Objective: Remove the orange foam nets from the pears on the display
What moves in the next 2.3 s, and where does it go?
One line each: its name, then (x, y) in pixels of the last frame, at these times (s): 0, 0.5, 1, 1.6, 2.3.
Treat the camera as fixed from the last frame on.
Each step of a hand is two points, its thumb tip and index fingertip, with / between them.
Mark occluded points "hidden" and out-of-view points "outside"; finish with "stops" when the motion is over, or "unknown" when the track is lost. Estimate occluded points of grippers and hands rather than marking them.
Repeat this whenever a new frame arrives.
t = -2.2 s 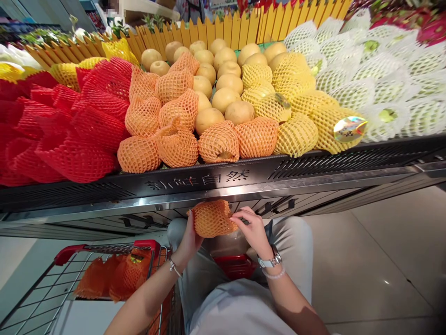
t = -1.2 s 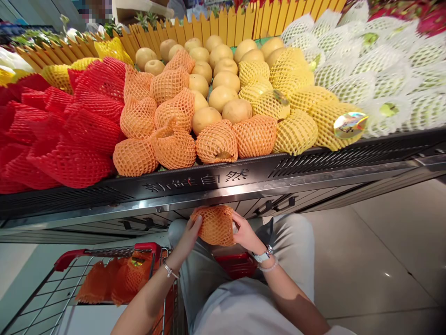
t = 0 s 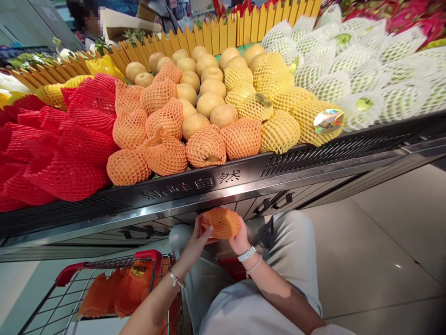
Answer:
pear in orange foam net: (221, 224) (221, 228) (191, 217) (208, 219) (214, 228)
left hand: (212, 225)/(209, 213) (228, 245)/(214, 214) (196, 230)/(182, 212) (199, 248)/(193, 215) (221, 254)/(188, 216)
right hand: (236, 211)/(221, 210) (223, 218)/(210, 222) (223, 209)/(206, 206) (232, 210)/(217, 195) (222, 218)/(206, 214)

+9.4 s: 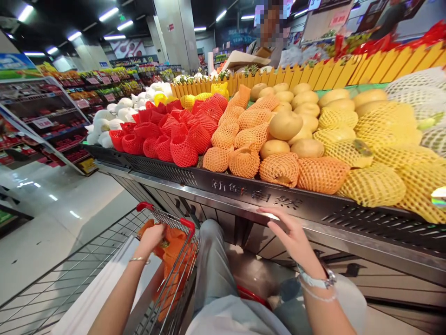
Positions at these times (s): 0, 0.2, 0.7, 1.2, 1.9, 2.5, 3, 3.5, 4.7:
orange foam net: (172, 238) (171, 232) (263, 212) (255, 223) (232, 205) (242, 214) (245, 216) (248, 217) (247, 221)
shiny fruit sticker: (169, 230) (165, 225) (251, 230) (249, 242) (318, 201) (425, 137) (419, 143) (412, 150) (412, 150)
right hand: (267, 222)/(259, 211) (252, 227)/(245, 221) (255, 236)/(257, 225) (256, 237)/(252, 234) (317, 238)/(313, 241) (411, 131)/(416, 138) (372, 156)/(379, 135) unknown

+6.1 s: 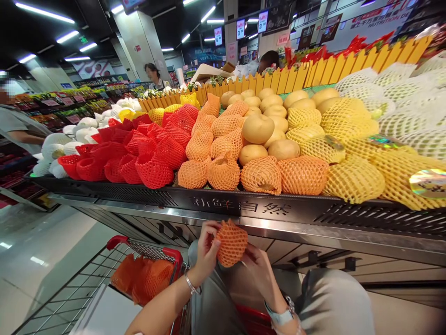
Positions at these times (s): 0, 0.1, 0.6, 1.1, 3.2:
yellow-brown pear: (258, 128) (258, 128) (258, 128) (258, 128) (260, 237)
orange foam net: (231, 243) (236, 245) (249, 265) (251, 267) hidden
left hand: (219, 238)/(219, 239) (225, 243)/(223, 242) (231, 251)/(235, 264) (244, 289)/(234, 292) unknown
right hand: (237, 251)/(235, 251) (234, 252)/(235, 255) (252, 273)/(250, 249) (255, 252)/(245, 247) (280, 241)/(266, 218)

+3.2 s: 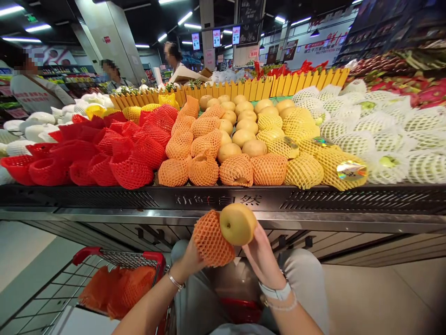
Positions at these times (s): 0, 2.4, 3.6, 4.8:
yellow-brown pear: (238, 224) (232, 248) (229, 252) (226, 239)
orange foam net: hidden (228, 249) (229, 253) (228, 237)
right hand: (253, 224)/(242, 208) (244, 224)/(234, 223) (239, 255)/(233, 240) (248, 238)/(250, 213)

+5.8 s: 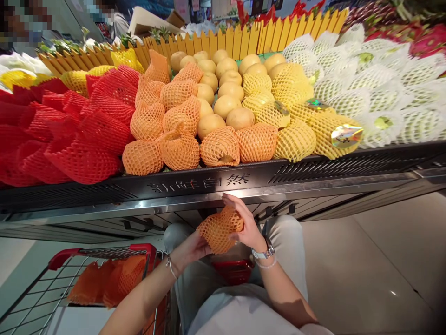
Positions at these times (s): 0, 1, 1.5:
yellow-brown pear: (219, 232) (204, 224) (200, 223)
orange foam net: (220, 230) (204, 223) (198, 219)
left hand: (213, 227)/(222, 231) (206, 216)/(214, 213) unknown
right hand: (229, 241)/(224, 202) (203, 237)/(196, 221) (200, 256)/(210, 204)

